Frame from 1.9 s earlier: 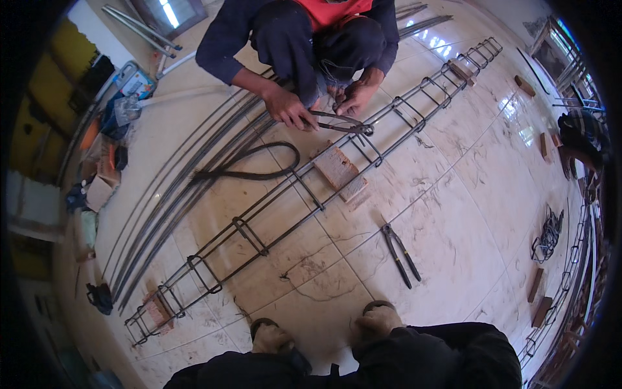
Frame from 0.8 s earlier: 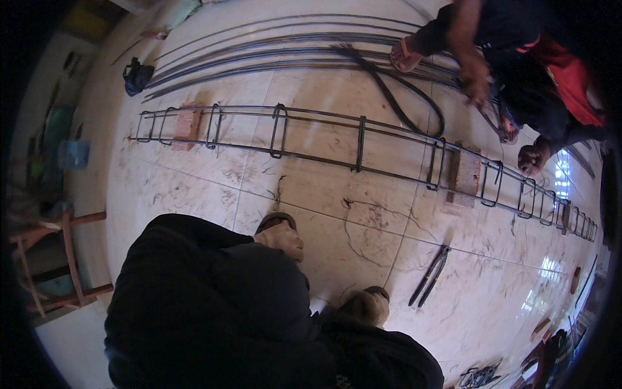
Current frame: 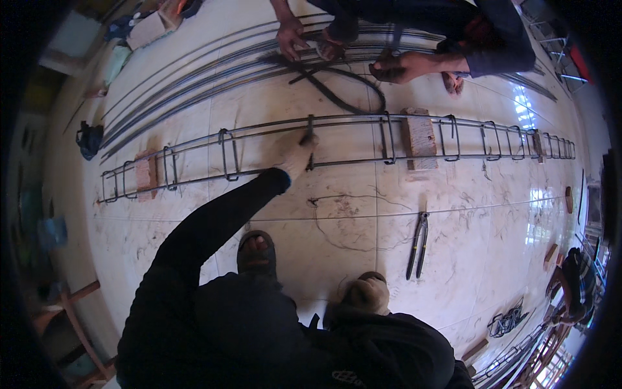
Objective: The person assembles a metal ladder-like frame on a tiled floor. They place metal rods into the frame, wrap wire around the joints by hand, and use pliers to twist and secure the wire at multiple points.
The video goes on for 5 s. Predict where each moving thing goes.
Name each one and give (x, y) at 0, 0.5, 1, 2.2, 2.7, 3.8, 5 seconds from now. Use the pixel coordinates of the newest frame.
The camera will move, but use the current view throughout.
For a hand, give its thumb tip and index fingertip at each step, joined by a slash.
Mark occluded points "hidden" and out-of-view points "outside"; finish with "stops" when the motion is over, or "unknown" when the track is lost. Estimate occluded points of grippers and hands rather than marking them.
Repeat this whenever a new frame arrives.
long rebar cage frame: (387, 138) (387, 138) (387, 138) (387, 138) (387, 138) (363, 159) (362, 162)
thin tie wire: (367, 197) (367, 197) (367, 197) (367, 197) (367, 197) (367, 197) (329, 232)
left hand: (316, 138)/(307, 138) (364, 162)/(363, 131) (318, 231)/(329, 231) (268, 262)/(275, 250) (262, 183)/(254, 157) (250, 191)/(241, 186) (296, 192)/(284, 178)
right hand: (352, 290)/(353, 284) (350, 289)/(353, 284) (351, 291)/(354, 285) (341, 297)/(340, 281) (447, 165)/(462, 148) (430, 185)/(440, 182) (342, 248)/(342, 244)

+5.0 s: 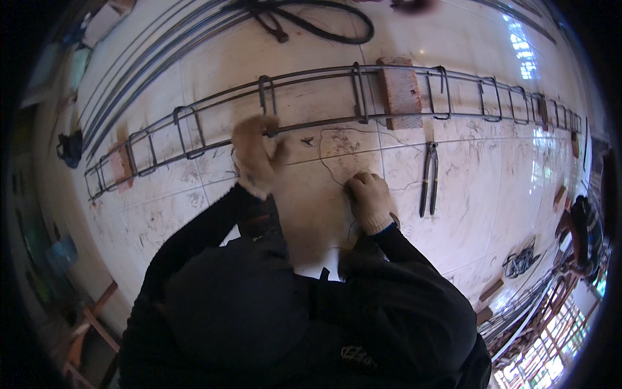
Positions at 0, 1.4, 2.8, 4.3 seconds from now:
thin tie wire: (332, 175) (439, 142) (296, 87) (252, 81)
left hand: (290, 136)/(273, 123) (347, 178)/(345, 187) (272, 74)/(272, 69) (270, 86)/(273, 76)
right hand: (348, 192)/(347, 187) (493, 190)/(489, 189) (303, 109)/(304, 109) (251, 78)/(252, 94)

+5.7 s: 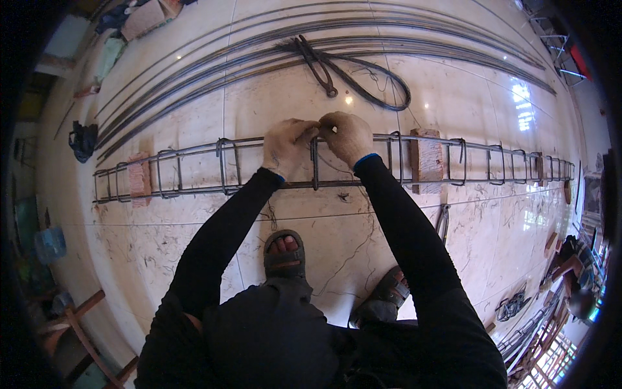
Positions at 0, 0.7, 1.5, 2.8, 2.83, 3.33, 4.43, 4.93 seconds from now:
thin tie wire: (319, 129) (318, 128) (314, 126) (316, 129) (315, 129) (308, 129) (275, 100) (285, 120)
left hand: (311, 131)/(314, 126) (313, 130)/(313, 125) (307, 120)/(303, 122) (306, 121)/(303, 125) (306, 121)/(305, 126) (301, 117)/(304, 125) (290, 123)/(280, 123) (308, 162)/(303, 152)
right hand: (321, 128)/(322, 125) (322, 127)/(322, 127) (320, 124)/(323, 124) (321, 128)/(323, 128) (321, 128)/(323, 128) (309, 135)/(324, 127) (310, 129)/(313, 130) (314, 129)/(316, 130)

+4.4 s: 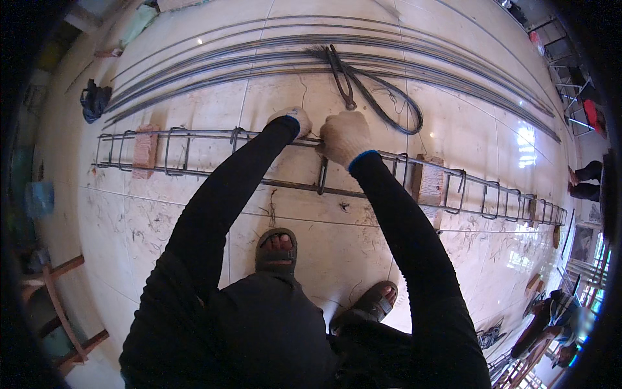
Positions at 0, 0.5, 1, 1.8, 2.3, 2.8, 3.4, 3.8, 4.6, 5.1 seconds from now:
thin tie wire: (304, 102) (311, 123) (330, 142) (330, 121) (342, 112) (341, 136) (336, 139) (341, 130) (346, 129) (344, 140)
left hand: (313, 127)/(303, 126) (323, 168)/(320, 158) (329, 162)/(325, 159) (338, 101)/(326, 91) (362, 55)/(353, 43) (335, 141)/(329, 137) (334, 138)/(328, 138) (338, 134)/(335, 131) (341, 141)/(340, 137) (340, 143)/(339, 138)
right hand: (332, 137)/(335, 138) (336, 138)/(337, 139) (339, 138)/(343, 138) (333, 138)/(336, 138) (333, 142)/(336, 139) (340, 129)/(341, 132) (345, 139)/(347, 137) (347, 142)/(345, 141) (357, 126)/(352, 122) (354, 138)/(354, 138)

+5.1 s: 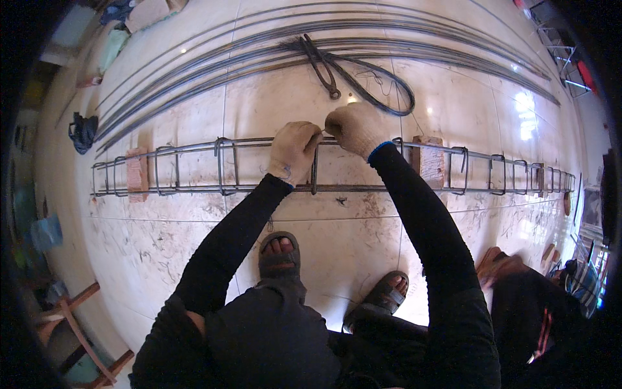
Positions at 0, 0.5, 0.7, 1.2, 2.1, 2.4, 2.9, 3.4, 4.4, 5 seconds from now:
thin tie wire: (324, 131) (318, 138) (316, 135) (318, 138) (313, 109) (317, 108) (322, 107) (327, 118) stops
black pincer pliers with yellow-marked handles: (438, 228) (438, 228) (438, 228) (438, 228) (438, 228) (438, 228) (438, 228) (452, 242) (333, 127) (326, 121)
left hand: (319, 136)/(317, 130) (317, 129)/(313, 126) (320, 130)/(313, 124) (316, 137)/(315, 130) (317, 130)/(315, 132) (323, 140)/(317, 132) (318, 132)/(318, 124) (322, 138)/(312, 114) (329, 149)/(321, 129) (330, 149)/(322, 130)
right hand: (334, 127)/(334, 128) (320, 147)/(325, 147) (317, 151)/(322, 152) (323, 152)/(329, 155) (335, 137)/(320, 123) (365, 143)/(353, 127) (434, 258)/(445, 248) (435, 256)/(438, 253) (377, 124)/(374, 115) (368, 114)/(366, 110)

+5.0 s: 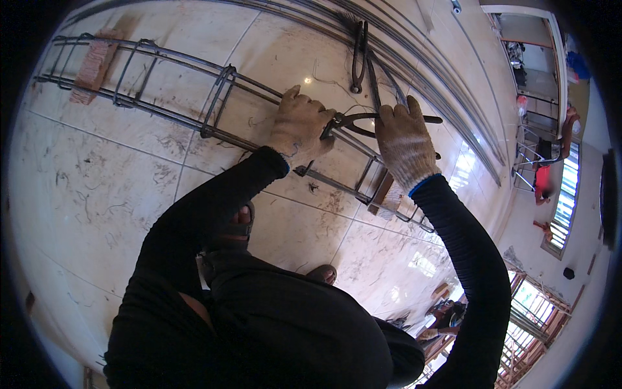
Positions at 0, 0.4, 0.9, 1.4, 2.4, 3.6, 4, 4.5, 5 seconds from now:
black pincer pliers with yellow-marked handles: (372, 124) (370, 123) (374, 118) (381, 115) (370, 112) (358, 106) (368, 119) (379, 113) (379, 110)
left hand: (329, 136)/(330, 114) (333, 139)/(333, 104) (378, 120)/(366, 116) (383, 126)/(371, 114) (374, 59)/(372, 71) (378, 122)/(363, 107) (388, 116)/(369, 116) (375, 121)/(363, 104) (374, 122)/(367, 108)
right hand: (386, 129)/(384, 124) (390, 133)/(388, 128) (389, 130)/(392, 125) (398, 112)/(398, 100) (397, 100)/(392, 92) (386, 105)/(390, 89) (385, 106)/(384, 86) (393, 113)/(400, 99) (394, 109)/(399, 104)

